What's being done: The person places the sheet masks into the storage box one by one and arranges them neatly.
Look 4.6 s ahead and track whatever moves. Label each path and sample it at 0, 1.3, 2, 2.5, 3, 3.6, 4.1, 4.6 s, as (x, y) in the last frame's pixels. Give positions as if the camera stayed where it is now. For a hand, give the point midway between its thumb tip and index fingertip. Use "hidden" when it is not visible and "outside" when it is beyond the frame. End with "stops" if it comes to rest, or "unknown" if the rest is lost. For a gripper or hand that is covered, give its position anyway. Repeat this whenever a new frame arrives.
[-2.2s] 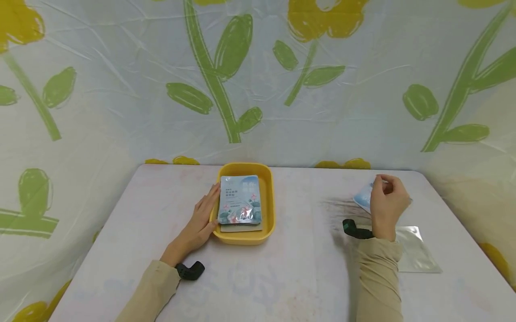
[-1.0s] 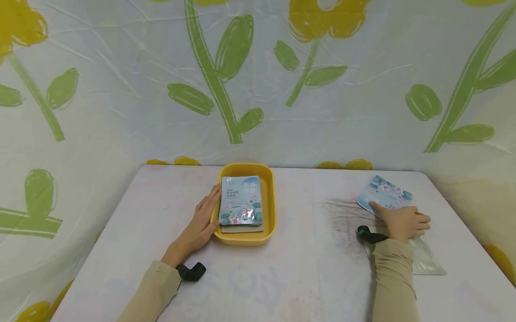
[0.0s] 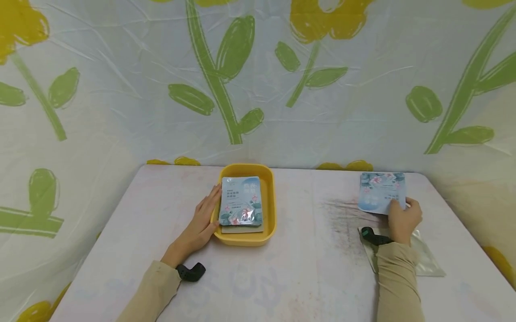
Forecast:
blue floral sheet mask packet: (382, 193) (340, 180) (313, 171) (283, 172) (251, 189) (241, 198) stops
right hand: (410, 200) (366, 181) (340, 171) (309, 172) (272, 190) (258, 205) (253, 211) (248, 203)

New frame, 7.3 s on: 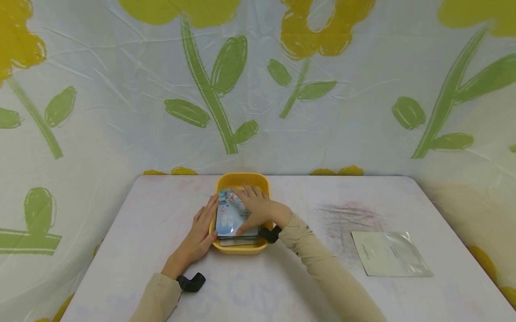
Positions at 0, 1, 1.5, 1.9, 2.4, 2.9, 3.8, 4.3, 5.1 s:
silvery pale green sheet mask packet: (390, 253) (390, 253) (391, 254) (391, 253) (392, 253) (391, 262) (353, 239) (339, 230) (304, 202)
right hand: (242, 209) (350, 209) (381, 241) (381, 243) (384, 241) (386, 245) (367, 222) (358, 211) (327, 189)

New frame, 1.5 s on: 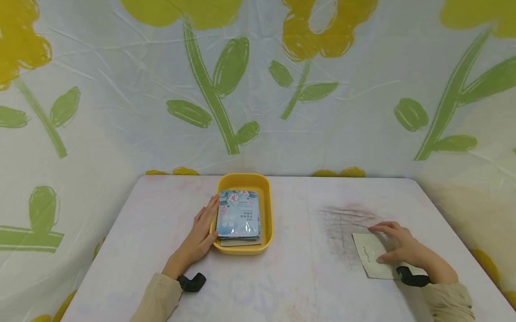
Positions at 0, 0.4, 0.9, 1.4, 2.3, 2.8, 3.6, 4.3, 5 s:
silvery pale green sheet mask packet: (392, 256) (392, 255) (393, 256) (392, 264) (354, 240) (340, 232) (305, 203) (263, 195) (239, 207)
right hand: (382, 244) (382, 245) (385, 243) (387, 248) (369, 223) (359, 213) (328, 190) (287, 182) (263, 193)

